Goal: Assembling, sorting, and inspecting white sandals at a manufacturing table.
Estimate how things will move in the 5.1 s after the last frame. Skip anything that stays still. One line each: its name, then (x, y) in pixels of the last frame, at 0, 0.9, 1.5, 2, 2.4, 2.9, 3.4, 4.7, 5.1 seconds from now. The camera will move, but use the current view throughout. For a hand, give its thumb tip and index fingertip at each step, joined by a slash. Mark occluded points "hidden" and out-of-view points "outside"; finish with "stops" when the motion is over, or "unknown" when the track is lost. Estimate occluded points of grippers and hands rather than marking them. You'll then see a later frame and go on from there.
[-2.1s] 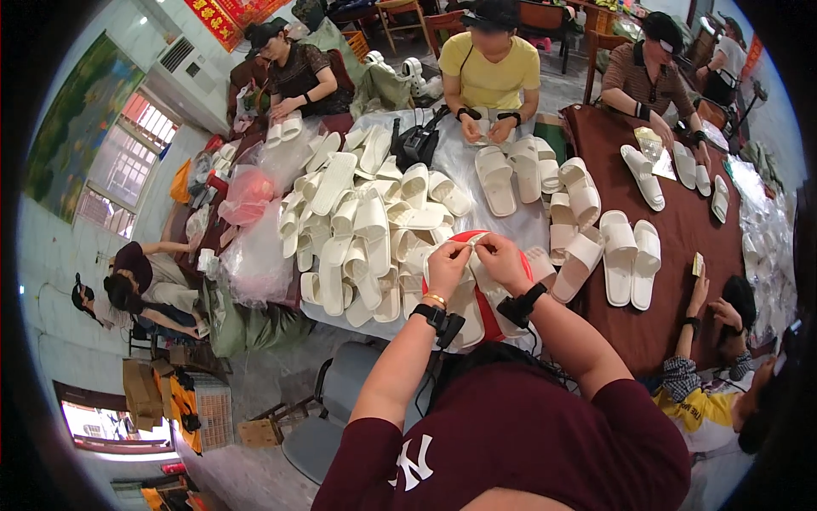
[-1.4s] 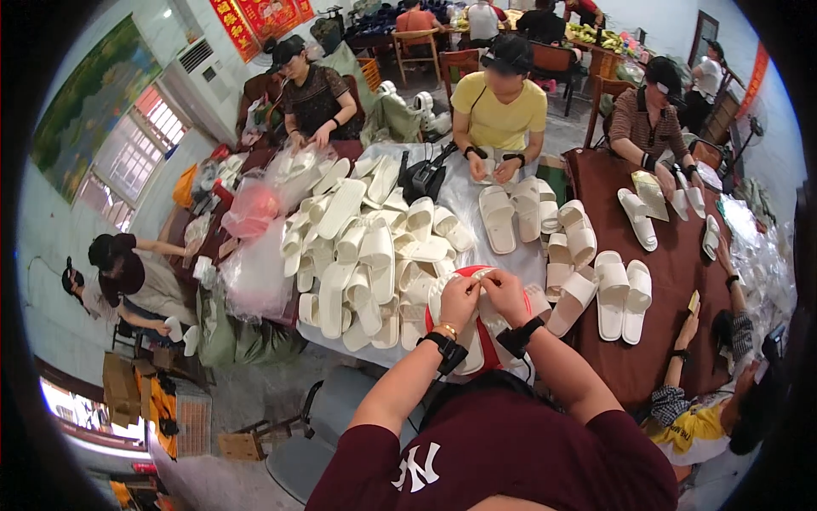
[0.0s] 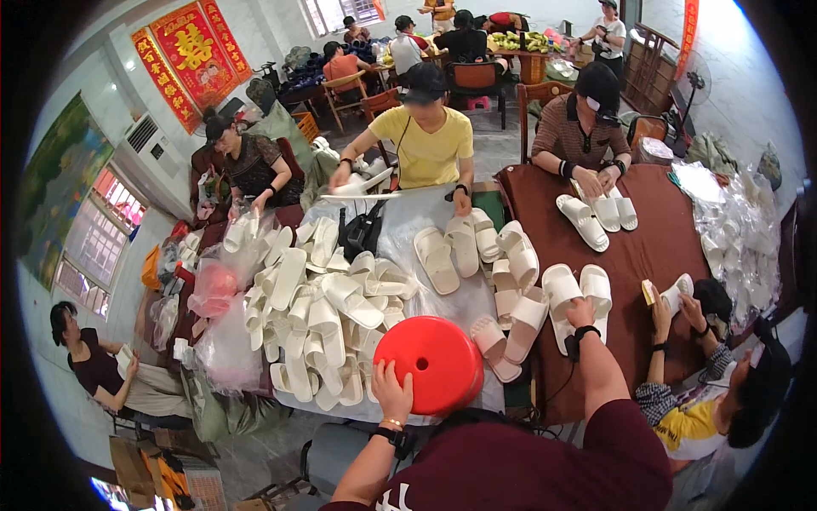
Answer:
white slide sandal: (562, 304) (520, 281) (406, 382) stops
white slide sandal: (595, 300) (550, 283) (440, 348) (439, 364) stops
left hand: (407, 375)/(389, 362) (409, 373)/(392, 362) (398, 374)/(377, 362) (401, 373)/(380, 358) (362, 389)/(356, 387) (393, 382)/(383, 379) (395, 382)/(388, 379) (313, 334)/(321, 341) (377, 365)/(378, 364)
right hand: (570, 312)/(571, 302) (538, 306)/(537, 297) (453, 348)/(452, 335) (462, 357)/(461, 341) (475, 364)/(472, 343) (479, 366)/(478, 344) (477, 364)/(477, 342) (477, 363)/(475, 340) (468, 349)/(465, 329)

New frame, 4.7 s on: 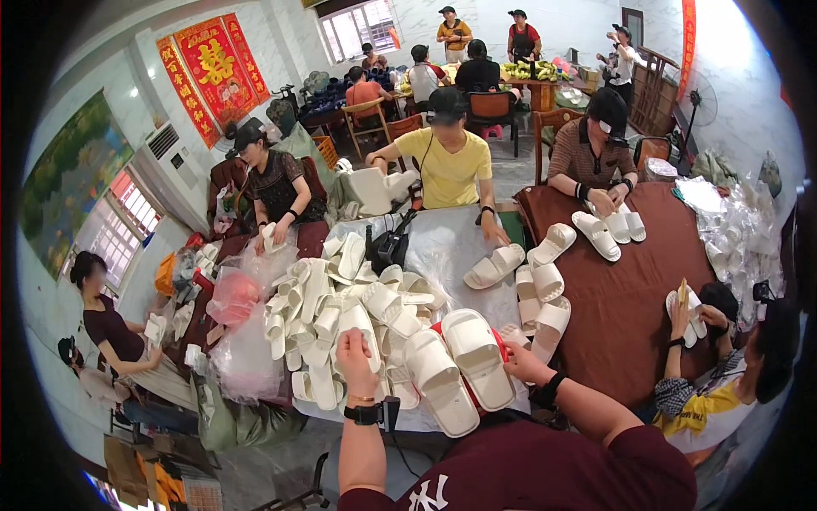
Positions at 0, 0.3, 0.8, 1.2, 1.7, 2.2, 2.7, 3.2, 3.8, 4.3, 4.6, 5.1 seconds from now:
left hand: (355, 329)/(362, 337) (419, 358)/(419, 358) (428, 373)/(427, 371) (408, 364)/(404, 360) (415, 360)/(411, 356) (412, 347)/(409, 352) (414, 347)/(409, 350) (416, 327)/(416, 329) (439, 327)/(437, 332) (442, 325)/(439, 327) (452, 317)/(451, 323) (460, 313)/(465, 318)
right hand: (506, 365)/(503, 344) (505, 342)/(501, 323) (481, 393)/(489, 398) (490, 404)/(500, 414) (477, 404)/(487, 415) (448, 382)/(454, 391) (442, 382)/(447, 385) (497, 371)/(497, 372) (464, 409)/(461, 408) (468, 388)/(465, 389) (477, 370)/(474, 370) (476, 369)/(475, 368)

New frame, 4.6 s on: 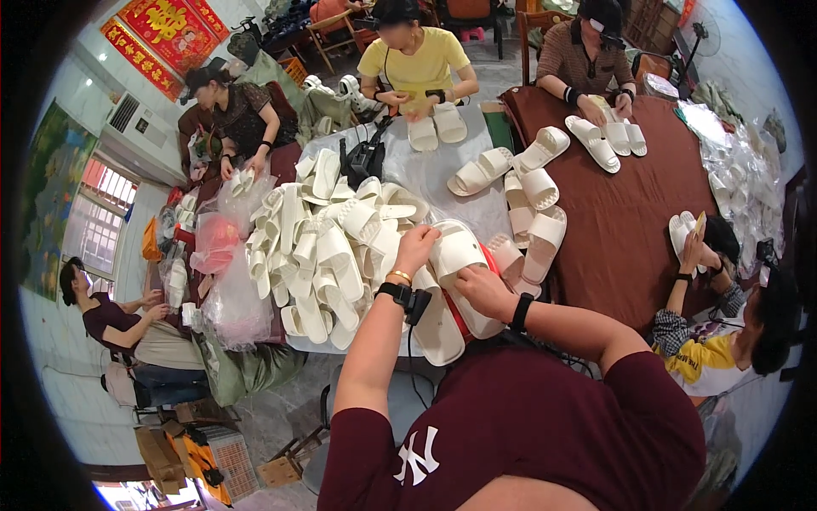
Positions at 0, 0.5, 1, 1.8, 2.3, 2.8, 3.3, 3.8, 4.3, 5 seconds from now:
white slide sandal: (465, 271) (466, 266) (467, 278) (470, 288) stops
left hand: (434, 231)/(434, 237) (443, 226)/(450, 231) (434, 238)/(441, 239) (429, 249)/(431, 243) (432, 251)/(435, 245) (440, 252)/(440, 246) (438, 249)/(439, 248) stops
right hand: (466, 291)/(462, 289) (465, 288)/(464, 288) (464, 264)/(456, 254) (444, 240)/(440, 242) (443, 248)/(441, 238) (444, 241)/(445, 228) (444, 243)/(441, 241) (443, 249)/(443, 249) stops

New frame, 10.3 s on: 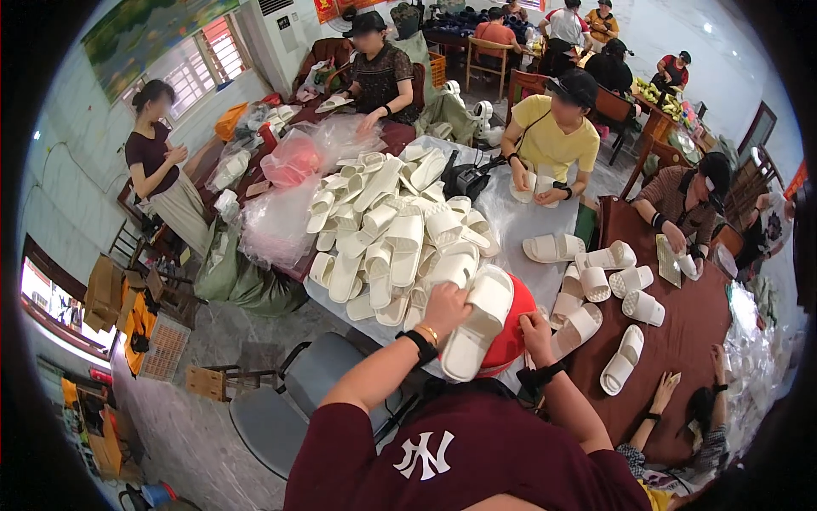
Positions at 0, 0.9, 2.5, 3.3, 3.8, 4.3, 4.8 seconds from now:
white slide sandal: (477, 322) (452, 243) stops
left hand: (470, 304)/(462, 299) (630, 498)/(644, 481) unknown
right hand: (522, 316)/(519, 318) (535, 324)/(531, 326) (527, 322)/(528, 321) (527, 323)/(528, 322) (548, 337)/(549, 338) (609, 367)/(614, 362) (605, 362)/(608, 358)

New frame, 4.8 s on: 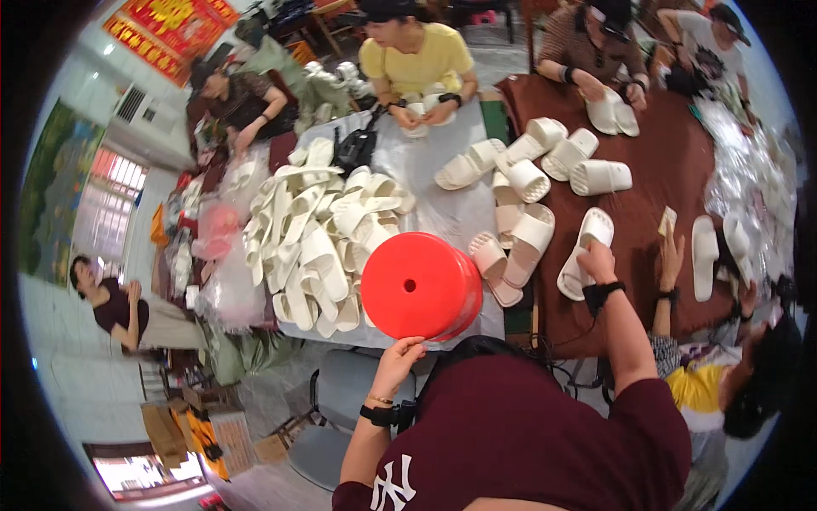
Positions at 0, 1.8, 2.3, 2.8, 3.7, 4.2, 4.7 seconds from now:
white textured slide sandal: (585, 253) (438, 271) (442, 265) (447, 266) (444, 266) (431, 271) (433, 270)
left hand: (418, 344)/(422, 338) (364, 262)/(365, 252) (362, 305)/(363, 302) (394, 302)/(387, 293) (365, 272)/(366, 273) (320, 261)/(323, 260) (394, 330)/(393, 324)
right hand: (582, 257)/(585, 250) (471, 257)/(451, 221) (479, 260)/(464, 235) (483, 267)/(469, 241) (472, 270)/(464, 245) (469, 252)/(463, 228) (449, 294)/(444, 285)

